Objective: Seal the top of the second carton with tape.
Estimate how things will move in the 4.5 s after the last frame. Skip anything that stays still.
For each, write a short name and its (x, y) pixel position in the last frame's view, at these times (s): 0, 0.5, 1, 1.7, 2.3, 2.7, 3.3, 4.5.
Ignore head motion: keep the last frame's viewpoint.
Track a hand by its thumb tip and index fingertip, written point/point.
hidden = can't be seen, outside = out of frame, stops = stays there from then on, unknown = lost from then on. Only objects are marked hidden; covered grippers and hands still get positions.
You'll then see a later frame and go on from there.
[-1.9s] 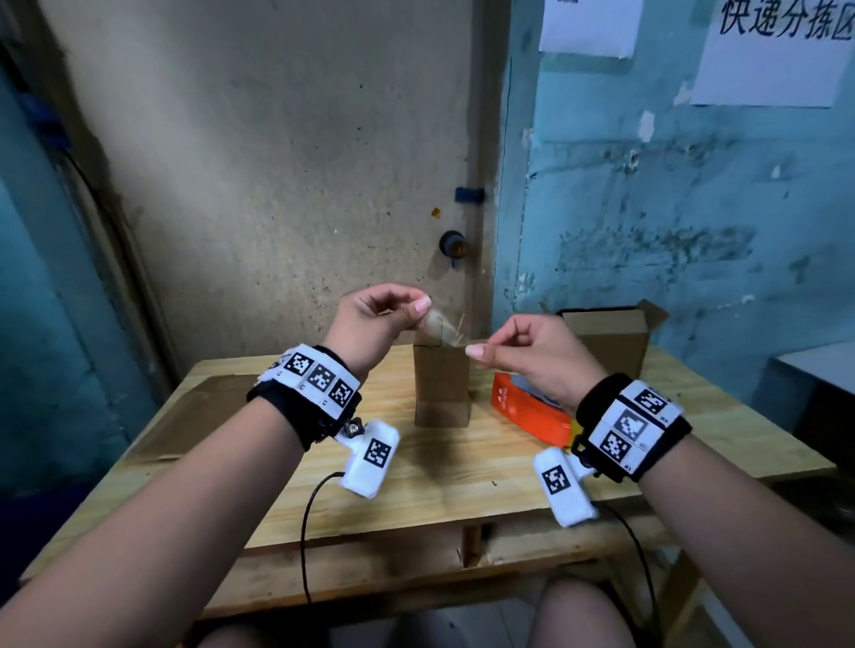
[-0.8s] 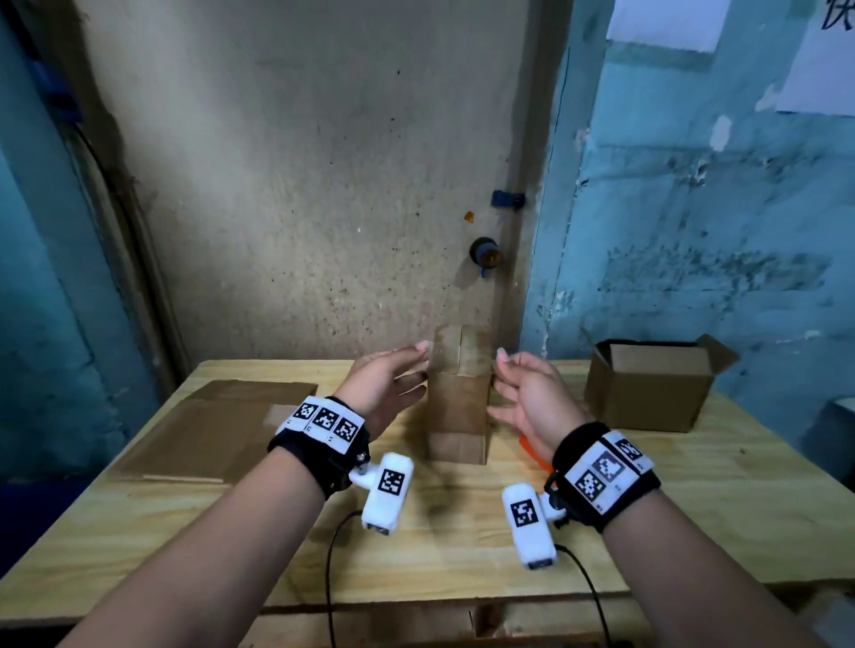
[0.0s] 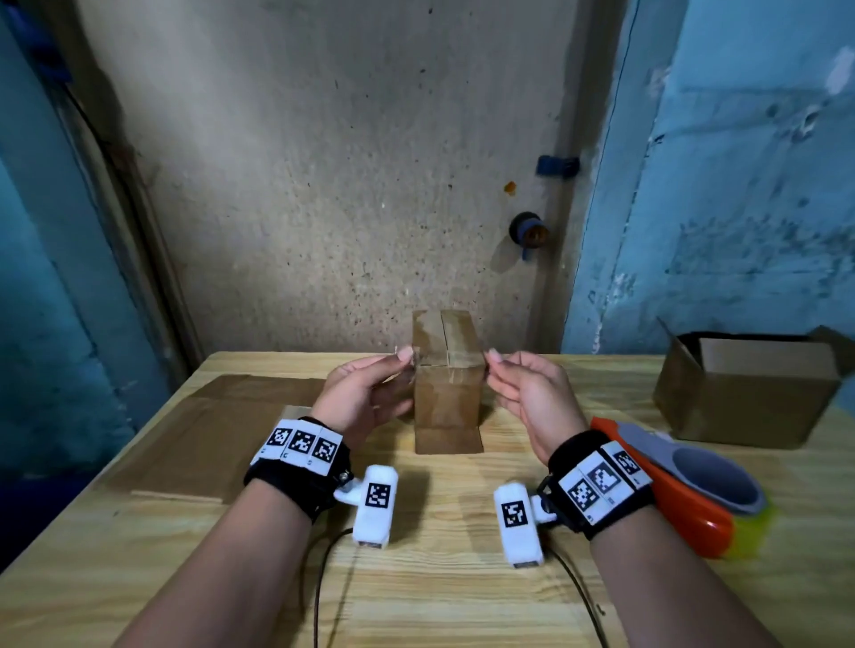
left hand: (410, 354)/(416, 352) (405, 359)/(415, 356) (401, 361)/(409, 360) (397, 366)/(399, 354) (405, 368)/(402, 367) (403, 367)/(398, 362) stops

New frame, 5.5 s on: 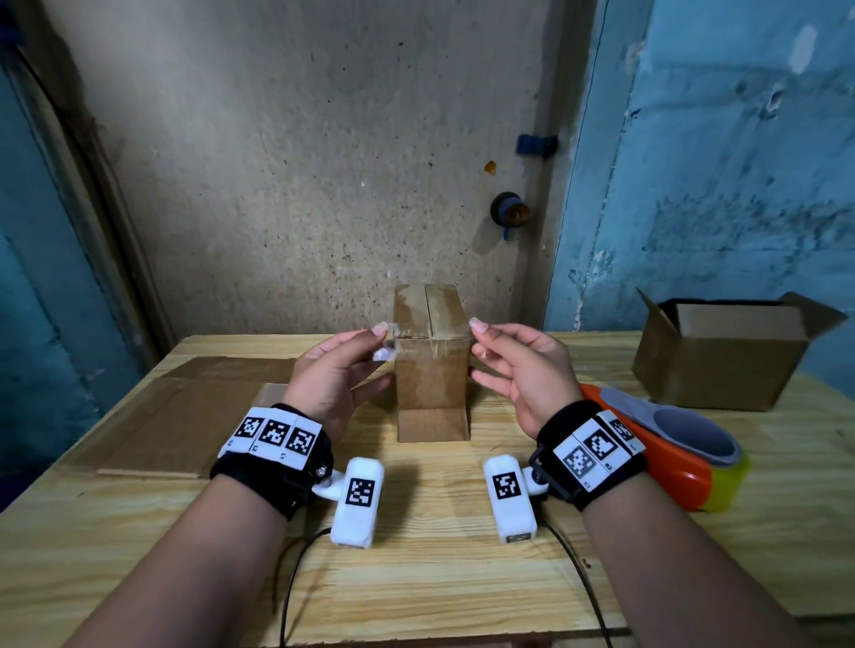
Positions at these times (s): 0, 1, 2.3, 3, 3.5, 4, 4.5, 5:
left hand: (387, 332)/(385, 331) (384, 330)/(380, 328) (384, 334)/(378, 332) (382, 344)/(376, 342) (382, 339)/(381, 337) (387, 346)/(380, 354) (390, 350)/(384, 366) (394, 351)/(391, 364)
right hand: (474, 330)/(476, 329) (476, 329)/(474, 330) (472, 332)/(470, 338) (471, 340)/(467, 341) (472, 336)/(472, 342) (468, 344)/(466, 349) (467, 347)/(466, 358) (464, 344)/(465, 361)

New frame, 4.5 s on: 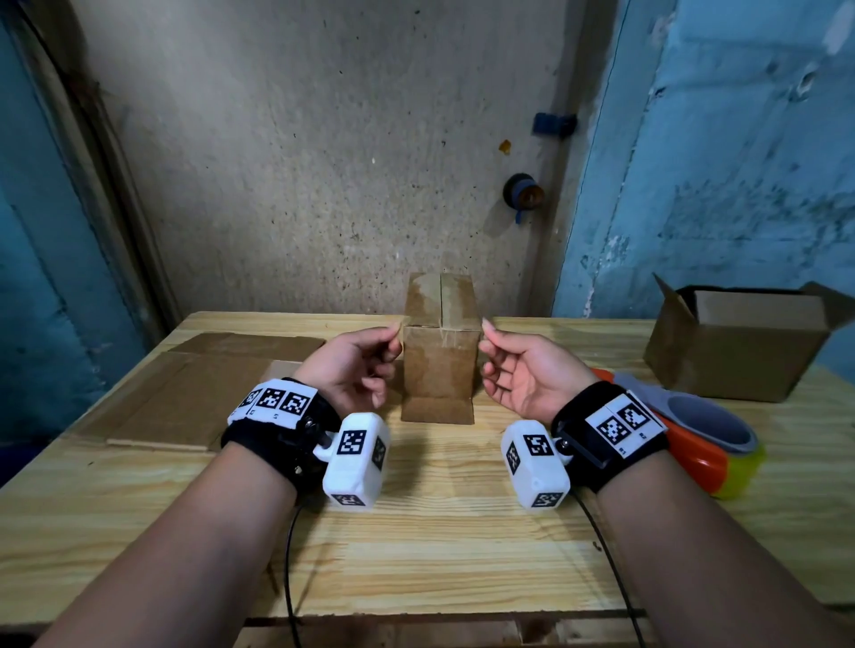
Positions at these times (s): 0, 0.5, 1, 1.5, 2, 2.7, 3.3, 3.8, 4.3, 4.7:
left hand: (401, 330)/(395, 345) (405, 331)/(402, 343) (410, 331)/(400, 343) (406, 345)/(408, 317) (403, 325)/(406, 294) (407, 328)/(409, 307) (409, 331)/(413, 311) (412, 330)/(415, 308) (416, 333)/(418, 319) (418, 334)/(415, 311)
right hand: (480, 328)/(478, 340) (477, 326)/(478, 343) (479, 324)/(480, 339) (476, 334)/(484, 335) (479, 337)/(474, 298) (480, 335)/(474, 298) (473, 340)/(476, 313) stops

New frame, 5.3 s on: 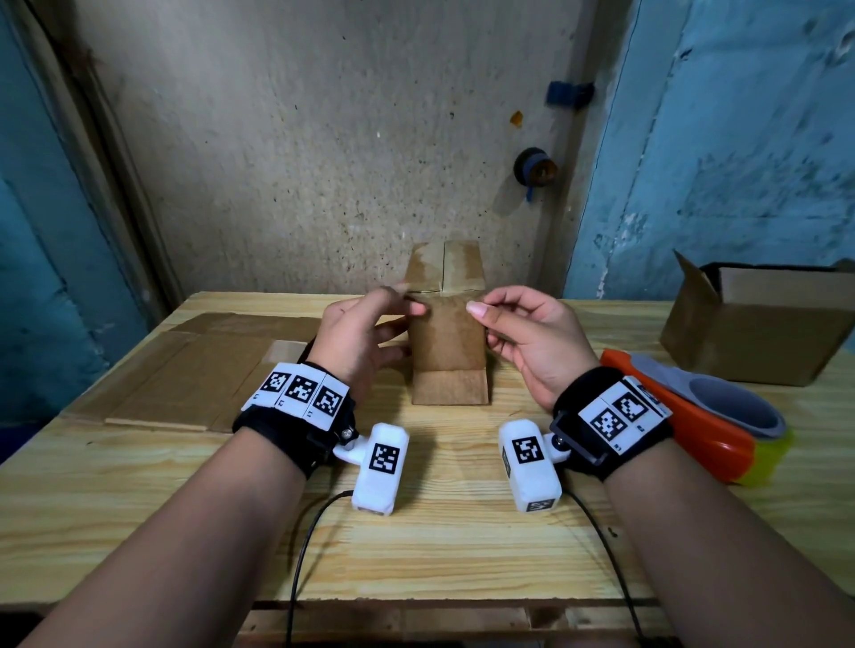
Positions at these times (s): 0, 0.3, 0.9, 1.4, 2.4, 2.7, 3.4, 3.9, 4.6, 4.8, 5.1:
strip of clear tape: (445, 294) (440, 296) (442, 297) (445, 301) (449, 301) (449, 301) (450, 303) (450, 311) (455, 317) (454, 311) hidden
left hand: (415, 298)/(420, 308) (411, 276)/(419, 313) (421, 283)/(426, 314) (424, 281)/(430, 316) (430, 291)/(439, 316) (432, 292)/(439, 316) (434, 305)/(438, 321) (436, 311)/(436, 331) (442, 322)/(429, 352) (446, 326)/(417, 350) (436, 310)/(409, 301)
right hand: (473, 312)/(482, 303) (486, 294)/(463, 308) (481, 284)/(456, 311) (483, 283)/(458, 317) (475, 294)/(462, 318) (475, 296)/(465, 316) (470, 305)/(465, 320) (468, 316)/(469, 332) (471, 316)/(484, 343) (464, 320)/(506, 333) (459, 323)/(487, 270)

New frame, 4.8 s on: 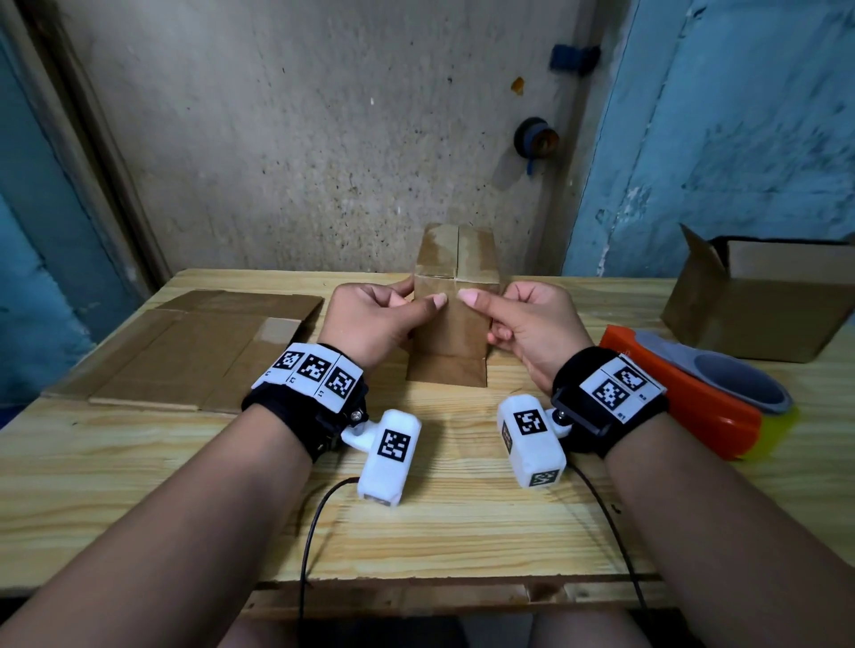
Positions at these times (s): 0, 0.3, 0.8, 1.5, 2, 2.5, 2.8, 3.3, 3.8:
small taped cardboard carton: (453, 305) (448, 311) (451, 312) (449, 285) (449, 291) (450, 273) (448, 299) (451, 304) (447, 309)
left hand: (446, 301)/(417, 326) (436, 285)/(408, 276) (437, 282)/(425, 273) (443, 265)/(400, 242) (446, 273)/(418, 272) (421, 270)/(420, 265) (412, 243)/(421, 288) (435, 286)/(431, 276) (428, 266)/(414, 266)
right hand: (464, 295)/(508, 309) (460, 299)/(488, 244) (463, 296)/(471, 264) (460, 279)/(479, 226) (460, 278)/(484, 244) (472, 280)/(495, 242) (481, 267)/(491, 256) (456, 290)/(478, 260) (494, 257)/(482, 266)

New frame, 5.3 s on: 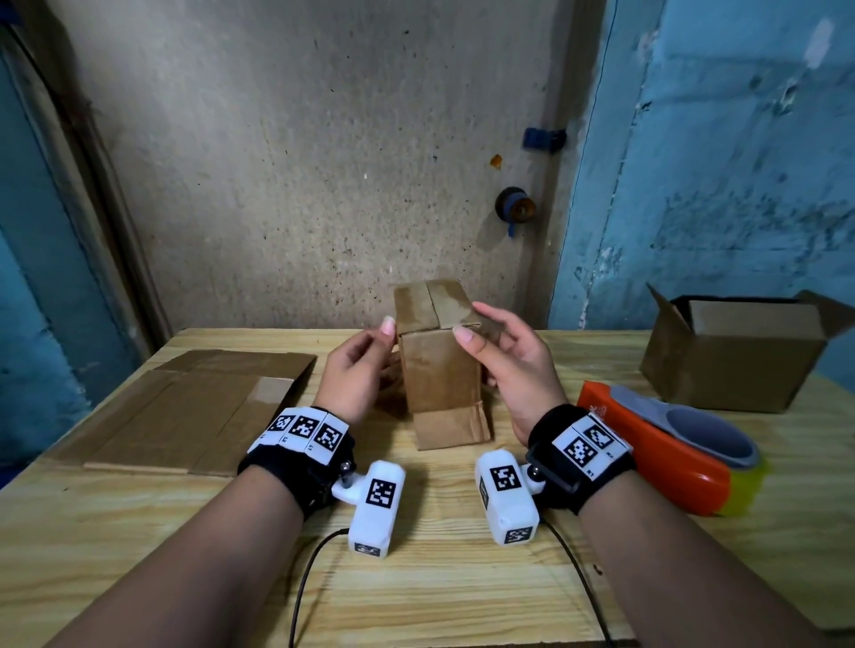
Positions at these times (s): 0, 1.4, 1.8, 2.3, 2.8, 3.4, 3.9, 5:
orange tape dispenser with roll: (672, 446) (672, 446) (646, 439) (616, 430) (578, 411) (578, 407) (583, 418) (590, 430)
left hand: (390, 322)/(404, 337) (372, 391)/(386, 408) (519, 393)/(541, 408) (513, 402)/(534, 424) (514, 357)/(545, 400) (514, 392)/(538, 403) (537, 414)/(535, 406) (392, 390)/(396, 387)
right hand: (459, 338)/(474, 309) (532, 353)/(532, 371) (645, 383)/(650, 406) (621, 431)/(639, 410) (629, 394)/(616, 411) (577, 369)/(601, 396) (572, 437)/(635, 439) (564, 457)/(650, 450)

